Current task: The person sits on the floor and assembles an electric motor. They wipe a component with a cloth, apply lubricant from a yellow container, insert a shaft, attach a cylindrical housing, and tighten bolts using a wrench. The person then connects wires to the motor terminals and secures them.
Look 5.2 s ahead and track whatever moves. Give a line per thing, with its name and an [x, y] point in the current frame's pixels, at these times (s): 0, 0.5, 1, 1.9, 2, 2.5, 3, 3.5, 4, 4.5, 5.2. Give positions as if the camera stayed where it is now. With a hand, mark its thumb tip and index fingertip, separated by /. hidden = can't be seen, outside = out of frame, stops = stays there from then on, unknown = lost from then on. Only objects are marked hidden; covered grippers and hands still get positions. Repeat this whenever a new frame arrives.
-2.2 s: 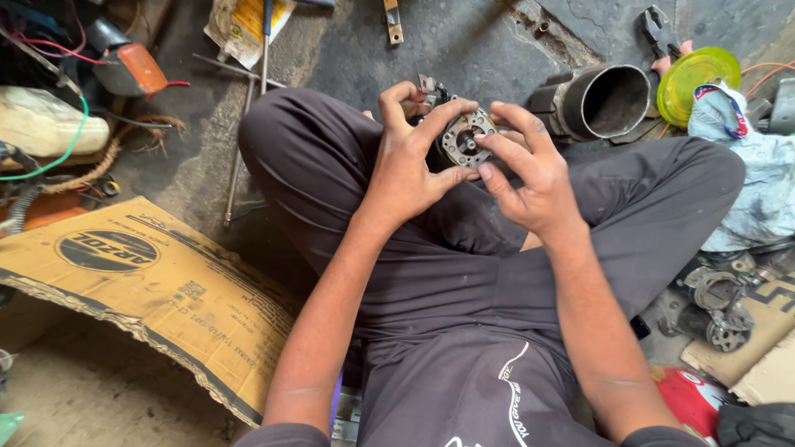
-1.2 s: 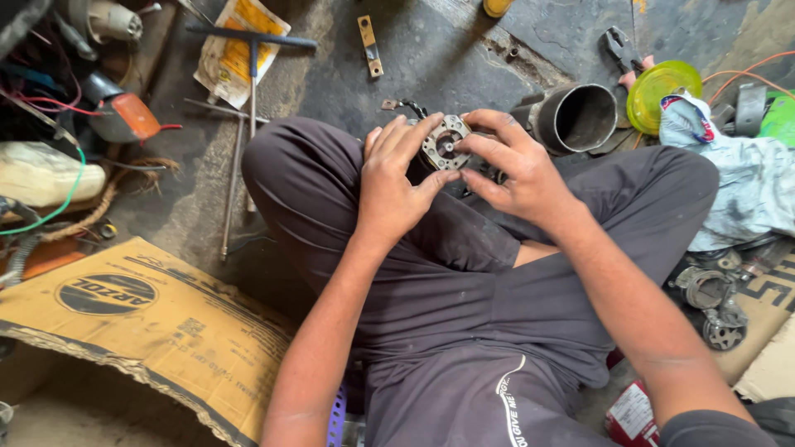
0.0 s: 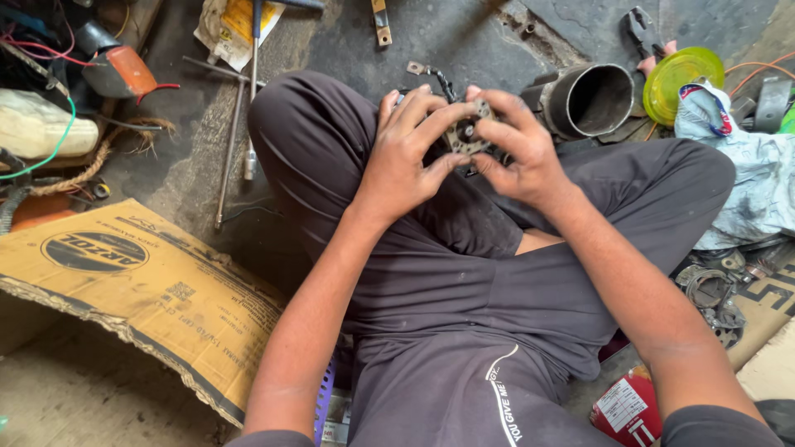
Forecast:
left hand: [467, 162]/[467, 112] [458, 154]/[458, 114] [461, 163]/[457, 122] [464, 152]/[458, 85] [464, 151]/[455, 82] [447, 152]/[446, 85] [453, 146]/[467, 98] [454, 149]/[475, 100] [457, 148]/[467, 99] [464, 140]/[466, 100] [462, 146]/[461, 103]
right hand: [466, 156]/[475, 129] [475, 154]/[478, 119] [459, 166]/[483, 125] [466, 158]/[481, 126] [467, 154]/[483, 121] [471, 154]/[493, 126] [463, 158]/[482, 131] [462, 159]/[485, 125] [464, 153]/[485, 137] [464, 155]/[478, 128] [472, 151]/[474, 137]

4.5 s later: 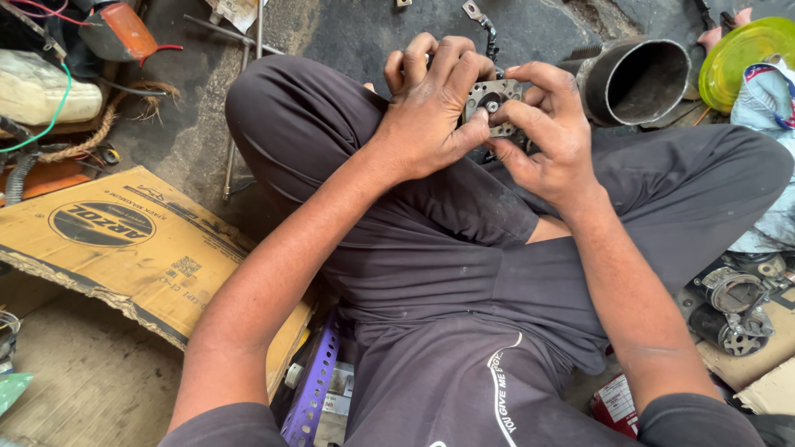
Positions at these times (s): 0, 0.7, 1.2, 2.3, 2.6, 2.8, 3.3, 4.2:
starter motor assembly with perforated brush plate and wire lead: [487, 107] [486, 109] [493, 107] [488, 107] [490, 124] [496, 115] [495, 122] [486, 127]
left hand: [484, 122]/[488, 75] [482, 128]/[483, 78] [491, 127]/[491, 79] [481, 125]/[480, 79] [479, 124]/[486, 82] [485, 115]/[496, 78] [485, 126]/[509, 83] [464, 146]/[495, 91]
right hand: [481, 140]/[500, 110] [492, 134]/[495, 119] [504, 117]/[523, 85] [492, 118]/[493, 73] [497, 125]/[501, 82] [498, 135]/[518, 76] [482, 160]/[519, 79] [489, 165]/[529, 98]

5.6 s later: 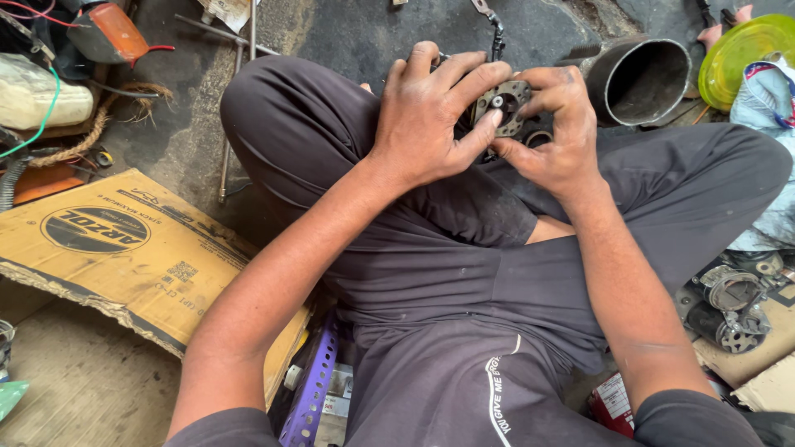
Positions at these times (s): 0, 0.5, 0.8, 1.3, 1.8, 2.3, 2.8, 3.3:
starter motor assembly with perforated brush plate and wire lead: [494, 107] [496, 105] [493, 99] [495, 104] [494, 121] [488, 123] [493, 118] [510, 97]
left hand: [493, 118]/[501, 69] [495, 118]/[504, 68] [485, 113]/[494, 65] [487, 118]/[493, 68] [502, 159]/[503, 75] [498, 152]/[497, 77] [491, 157]/[502, 79] [518, 134]/[525, 55]
right hand: [482, 136]/[522, 103] [506, 108]/[514, 73] [505, 98]/[510, 73] [505, 100]/[513, 82] [509, 95]/[517, 96] [501, 85]/[514, 91] [516, 67]/[531, 76] [545, 69]/[523, 49]

